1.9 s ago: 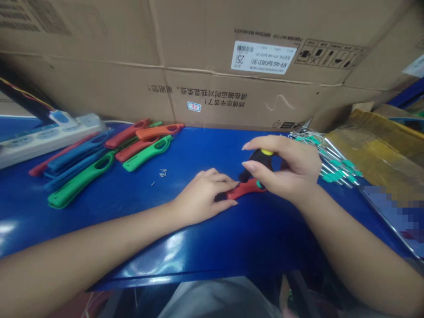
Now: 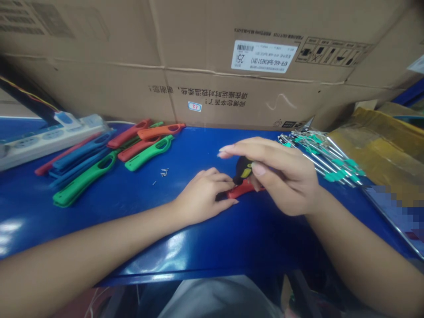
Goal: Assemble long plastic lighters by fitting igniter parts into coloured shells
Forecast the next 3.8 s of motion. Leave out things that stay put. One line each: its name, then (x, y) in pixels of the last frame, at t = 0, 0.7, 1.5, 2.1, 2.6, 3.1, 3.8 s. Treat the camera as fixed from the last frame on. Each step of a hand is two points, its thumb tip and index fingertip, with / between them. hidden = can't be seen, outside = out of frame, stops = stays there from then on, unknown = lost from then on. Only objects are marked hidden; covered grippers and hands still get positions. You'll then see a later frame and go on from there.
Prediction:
black and yellow screwdriver: (243, 170) (249, 169) (250, 172) (254, 168) (256, 170) (258, 167) (248, 174)
right hand: (252, 172)/(226, 160) (245, 173)/(232, 159) (250, 171)/(235, 164) (242, 170)/(236, 157) (241, 176)/(237, 165) (246, 168)/(240, 159) (251, 165)/(235, 163)

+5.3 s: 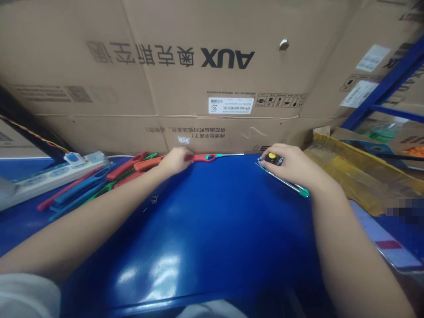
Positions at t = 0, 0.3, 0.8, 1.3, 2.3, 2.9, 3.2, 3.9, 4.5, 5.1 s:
black and yellow screwdriver: (274, 159) (272, 163) (267, 171) (269, 174) (272, 179) stops
orange-red shell cover half: (148, 163) (148, 163) (148, 163) (147, 163) (201, 195) (204, 203) (207, 191) (205, 198) stops
orange-red shell base half: (148, 166) (148, 166) (148, 166) (147, 166) (200, 199) (204, 206) (205, 203) (210, 221) (206, 215) (206, 213)
right hand: (264, 163)/(262, 162) (270, 171)/(263, 169) (260, 177)/(260, 173) (230, 182)/(236, 188) (223, 202)/(222, 195) (223, 212)/(227, 210) (226, 188)/(229, 191) (223, 212)/(229, 207) (223, 209)/(221, 208) (224, 204)/(222, 204)

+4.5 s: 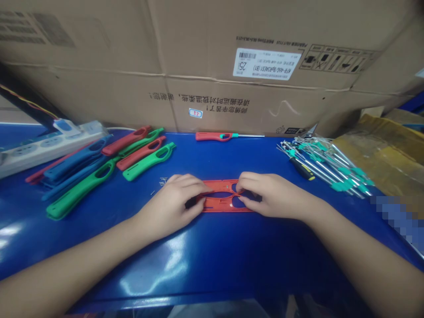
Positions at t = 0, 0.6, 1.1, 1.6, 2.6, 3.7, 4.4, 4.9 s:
left hand: (204, 199)/(215, 194) (206, 199)/(213, 193) (205, 199)/(212, 193) (211, 211)/(218, 197) (201, 208)/(210, 200) (210, 198)/(216, 194) stops
right hand: (243, 199)/(241, 197) (244, 194)/(242, 194) (268, 167)/(263, 164) (304, 170)/(305, 165) unknown

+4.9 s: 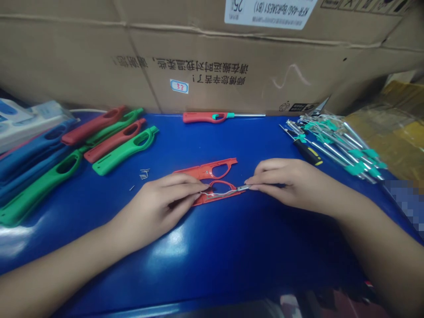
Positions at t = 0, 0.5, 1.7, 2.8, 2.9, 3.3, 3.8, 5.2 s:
metal igniter tube with wires and green tip: (248, 187) (245, 191) (228, 197) (220, 195) stops
left hand: (197, 197)/(212, 188) (200, 203)/(211, 187) (200, 209)/(210, 196) (204, 204)/(207, 195) (204, 203)/(207, 197) (204, 205)/(206, 198) (206, 205)/(207, 198) (197, 195)/(205, 193)
right hand: (254, 187)/(245, 189) (257, 191)/(249, 196) (216, 199)/(213, 197) (226, 196)/(215, 195) (225, 197)/(213, 195) (222, 197)/(211, 195) (221, 198)/(211, 197) (221, 205)/(215, 204)

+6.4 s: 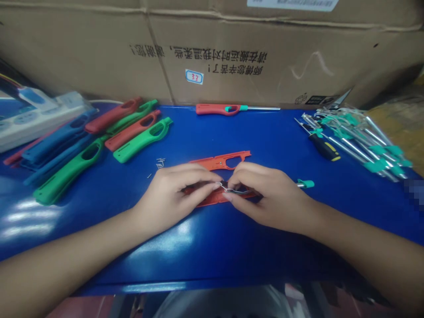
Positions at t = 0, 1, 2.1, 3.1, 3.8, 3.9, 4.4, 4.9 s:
metal igniter tube with wires and green tip: (244, 190) (241, 190) (237, 190) (237, 195) (239, 192) (239, 192) (237, 191) (236, 187)
left hand: (218, 186)/(221, 183) (220, 194)/(223, 189) (220, 196)/(223, 189) (220, 199)/(224, 193) (220, 197)/(225, 189) (218, 196)/(225, 191) (222, 189)/(226, 184) (222, 185)/(226, 180)

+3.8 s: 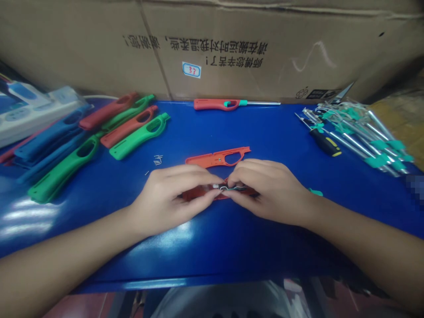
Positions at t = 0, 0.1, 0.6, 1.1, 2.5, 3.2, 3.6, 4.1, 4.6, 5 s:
metal igniter tube with wires and green tip: (238, 188) (239, 188) (236, 188) (235, 183) (241, 186) (236, 189) (235, 187) (237, 195) (234, 204) (234, 212)
left hand: (218, 193)/(224, 186) (217, 192)/(223, 187) (221, 185)/(225, 180) (221, 181)/(225, 176) (219, 190)/(222, 185) (226, 198)/(225, 191) (226, 195)/(225, 185) (225, 199)/(224, 193) (225, 199)/(231, 210) (227, 214)/(235, 218)
right hand: (227, 193)/(231, 191) (227, 193)/(231, 192) (228, 192)/(231, 192) (229, 190)/(234, 194) (236, 185)/(237, 197) (232, 181)/(236, 194) (235, 184)/(236, 196) (231, 191)/(233, 197) (233, 203)/(237, 210) (240, 207)/(235, 216)

